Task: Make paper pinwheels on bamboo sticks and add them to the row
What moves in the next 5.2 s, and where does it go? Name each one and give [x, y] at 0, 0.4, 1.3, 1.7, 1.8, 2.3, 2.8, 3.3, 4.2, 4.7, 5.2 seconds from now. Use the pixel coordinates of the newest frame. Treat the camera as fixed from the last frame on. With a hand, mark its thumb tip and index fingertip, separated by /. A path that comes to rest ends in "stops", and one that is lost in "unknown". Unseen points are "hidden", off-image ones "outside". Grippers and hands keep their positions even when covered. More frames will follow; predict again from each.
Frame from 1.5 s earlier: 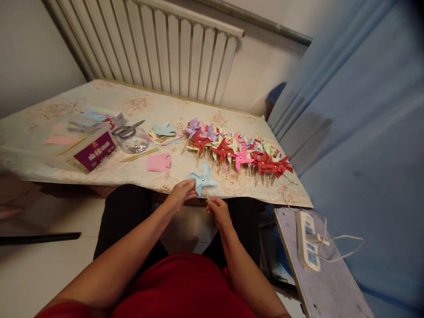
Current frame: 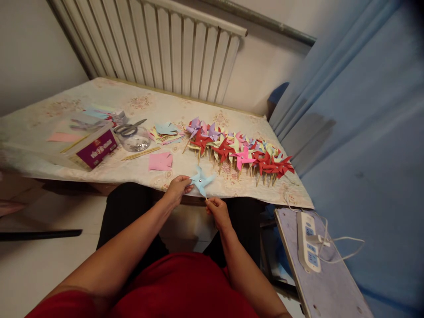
left hand: [193, 180]/[190, 180] [202, 192]/[200, 194] [199, 188]/[197, 191] [195, 185]/[195, 185] [194, 184]/[194, 184] [202, 192]/[199, 197] [201, 191]/[197, 195] [194, 190]/[196, 190] [198, 192]/[198, 192] [205, 199]/[202, 199] [199, 200]/[198, 201]
right hand: [206, 200]/[206, 203] [206, 200]/[207, 202] [204, 201]/[205, 204] [204, 202]/[205, 204] [204, 202]/[205, 204] [204, 201]/[205, 203] [204, 202]/[204, 204] [202, 204]/[203, 205] [201, 204]/[203, 206] [201, 204]/[202, 206] [211, 196]/[212, 187]

